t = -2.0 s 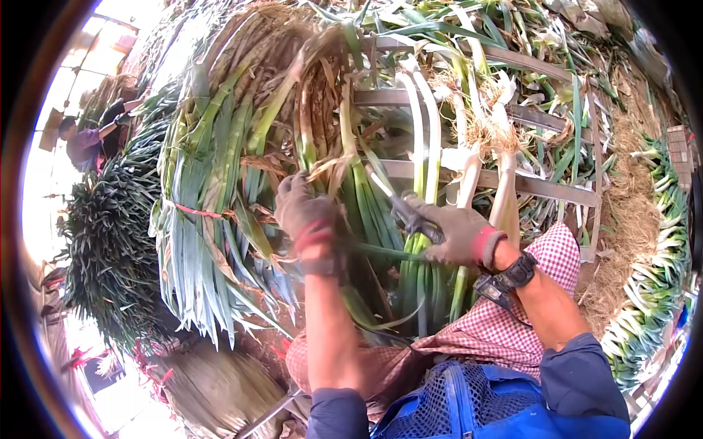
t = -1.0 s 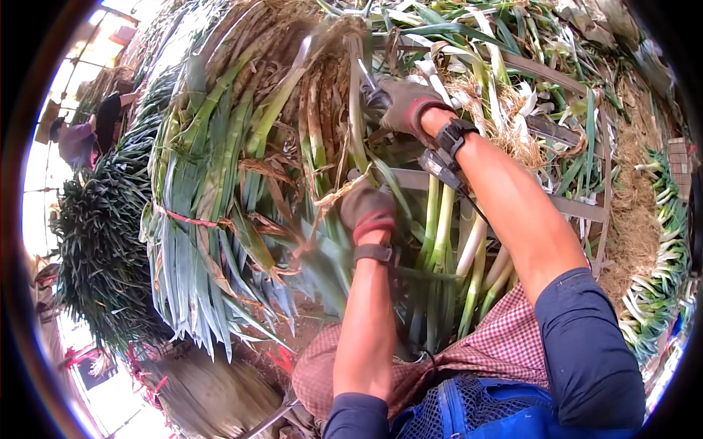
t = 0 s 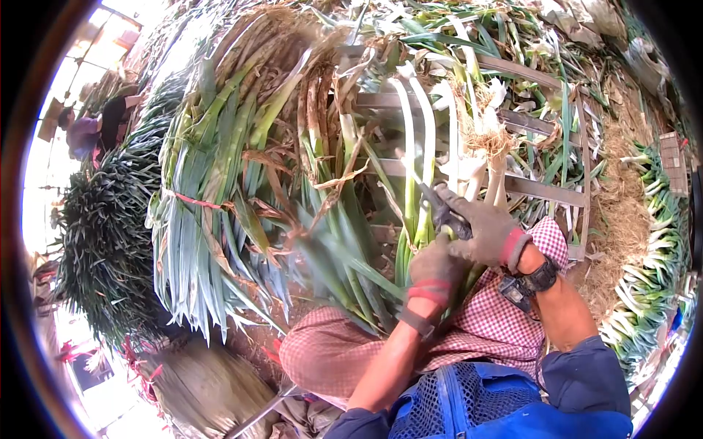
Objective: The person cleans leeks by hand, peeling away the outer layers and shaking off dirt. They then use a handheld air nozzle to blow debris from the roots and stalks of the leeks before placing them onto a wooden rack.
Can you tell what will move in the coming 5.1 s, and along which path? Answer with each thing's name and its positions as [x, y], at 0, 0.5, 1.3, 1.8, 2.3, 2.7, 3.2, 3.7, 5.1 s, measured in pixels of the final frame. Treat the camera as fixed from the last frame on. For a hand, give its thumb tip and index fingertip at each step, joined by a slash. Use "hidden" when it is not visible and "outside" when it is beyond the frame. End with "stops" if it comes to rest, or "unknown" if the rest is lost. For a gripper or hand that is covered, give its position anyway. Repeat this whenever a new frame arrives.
black air nozzle with metal tip: [443, 213] [394, 215] [391, 207] [378, 208] [364, 219] [351, 213] [337, 177] [352, 205] [390, 172]
slender leek: [450, 184] [412, 176] stops
leek with long white stalk: hidden hidden [333, 156] [328, 155] [328, 155] [328, 155] [328, 155] [330, 161] [335, 172]
left hand: [464, 248]/[448, 240] [340, 188]/[322, 185] [329, 160]/[324, 160] [297, 189]/[294, 178] [292, 181]/[287, 179] [289, 188]/[283, 182] [310, 156]/[294, 154] [335, 173]/[318, 172] [357, 186]/[347, 185]
right hand: [452, 240]/[448, 180] [417, 253]/[402, 191] [410, 248]/[395, 187] [395, 251]/[382, 189] [380, 251]/[368, 196] [365, 239]/[354, 191] [353, 203]/[342, 158] [367, 233]/[354, 179] [407, 207]/[392, 150]

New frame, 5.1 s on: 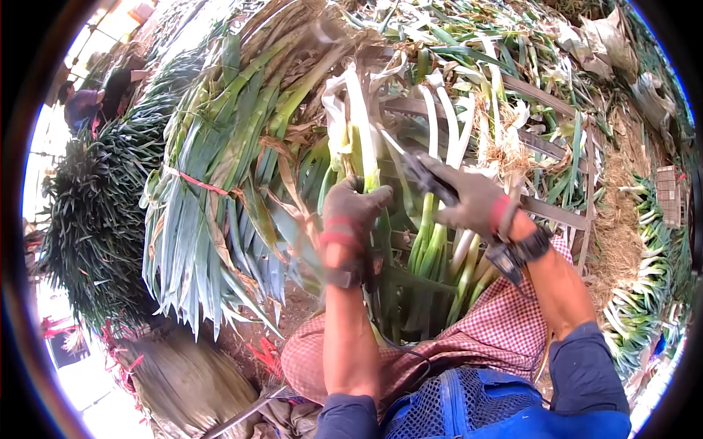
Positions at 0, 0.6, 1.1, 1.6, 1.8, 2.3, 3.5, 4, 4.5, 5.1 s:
black air nozzle with metal tip: [424, 178] [473, 245] [462, 243] [463, 232] [468, 232] [444, 213] [384, 171] [370, 109] [420, 198] [455, 169]
leek with long white stalk: [370, 170] [411, 203] [405, 206] [411, 203] [411, 203] [422, 175] [439, 159] hidden hidden hidden
straight white and green leek: hidden [361, 164] [361, 164] [361, 164] [361, 164] [361, 164] [351, 171] [351, 168] [370, 171] [444, 206]
long green leek leaf: hidden hidden hidden [378, 186] [386, 90] [371, 52] hidden hidden hidden hidden
left hand: [387, 188]/[374, 185] [415, 213]/[409, 213] [399, 214]/[396, 205] [380, 128]/[380, 124] [269, 26]/[287, 38] [432, 191]/[415, 191] [357, 193]/[339, 186] [368, 189]/[338, 184] [393, 199]/[372, 190] [476, 251]/[456, 232]
right hand: [439, 215]/[427, 156] [487, 281]/[475, 220] [475, 281]/[464, 221] [471, 269]/[465, 206] [467, 266]/[468, 208] [452, 246]/[447, 185] [398, 198]/[390, 150] [378, 128]/[376, 97] [436, 234]/[425, 175] [460, 204]/[460, 145]

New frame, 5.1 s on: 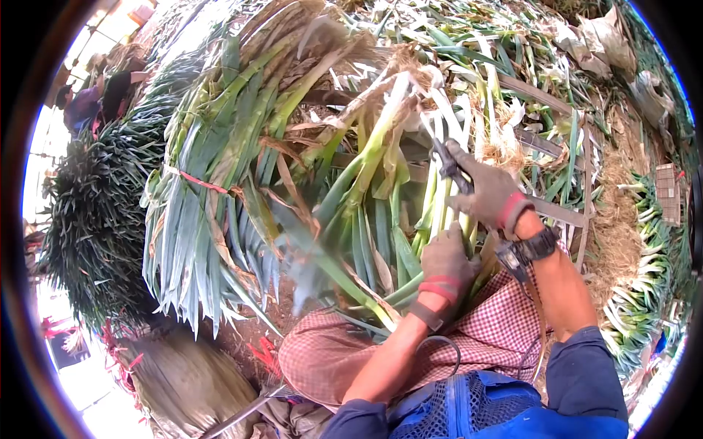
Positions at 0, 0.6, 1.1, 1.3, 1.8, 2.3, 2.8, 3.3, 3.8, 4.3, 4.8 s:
black air nozzle with metal tip: [449, 166] [404, 231] [392, 224] [397, 173] [406, 161] [447, 234] [441, 207] [448, 205] [449, 208] [444, 211] [423, 215]
leek with loose outer skin: [367, 170] [356, 185] [354, 189] [355, 185] [362, 175] [382, 179] [430, 200] [418, 185] stops
thick leek: hidden hidden hidden hidden hidden hidden hidden [332, 142] [332, 142] [332, 142] [344, 161]
bunch of peeled leek leaves: hidden hidden hidden hidden hidden hidden [372, 172] [374, 162] [388, 158] [412, 32] [427, 47]
left hand: [473, 247]/[452, 229] [348, 211]/[334, 211] [354, 208]/[331, 204] [357, 208]/[337, 199] [361, 208]/[348, 203] [385, 204]/[373, 192] [435, 234]/[415, 219] [396, 185]/[349, 177] [403, 190]/[409, 190] [335, 22]/[332, 16] [344, 178]/[330, 175]
right hand: [455, 200]/[455, 142] [410, 269]/[405, 210] [394, 258]/[394, 201] [400, 205]/[403, 158] [410, 193]/[412, 145] [446, 271]/[449, 209] [440, 241]/[447, 182] [447, 234]/[447, 181] [450, 238]/[450, 183] [453, 246]/[449, 190] [429, 252]/[425, 192]

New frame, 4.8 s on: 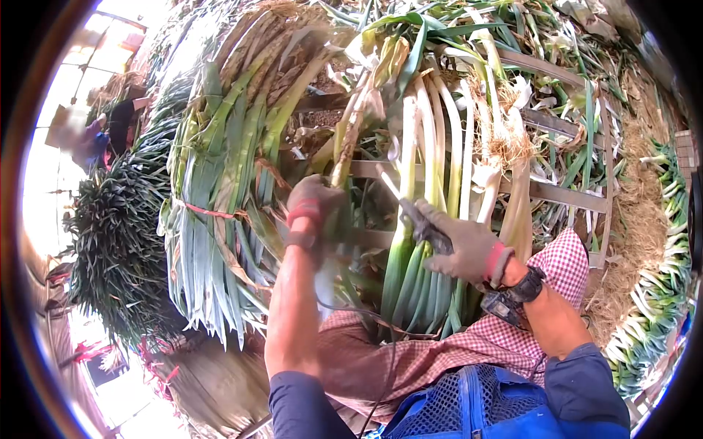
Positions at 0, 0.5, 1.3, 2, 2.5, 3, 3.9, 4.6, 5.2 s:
black air nozzle with metal tip: [422, 226] [383, 237] [377, 177] [403, 203] [393, 248] [390, 140] [403, 212] [409, 226] [393, 216]
thick leek: [342, 170] [340, 183] [330, 185] [320, 180] [328, 173] [328, 176] [393, 178] stops
thin pale leek: hidden hidden hidden hidden hidden hidden [318, 148] [324, 125] [338, 172]
left hand: [342, 189]/[330, 186] [324, 210]/[312, 197] [329, 217]/[316, 203] [322, 208]/[315, 200] [338, 192]/[327, 179] [340, 193]/[330, 182] [355, 180]/[331, 159] [314, 135]/[299, 127] [342, 186]/[342, 182]
right hand: [430, 266]/[423, 200] [390, 270]/[390, 213] [377, 201]/[381, 146] [404, 239]/[405, 174] [402, 286]/[392, 214] [386, 172]/[393, 119] [409, 247]/[408, 181] [415, 262]/[410, 193] [394, 259]/[394, 196]

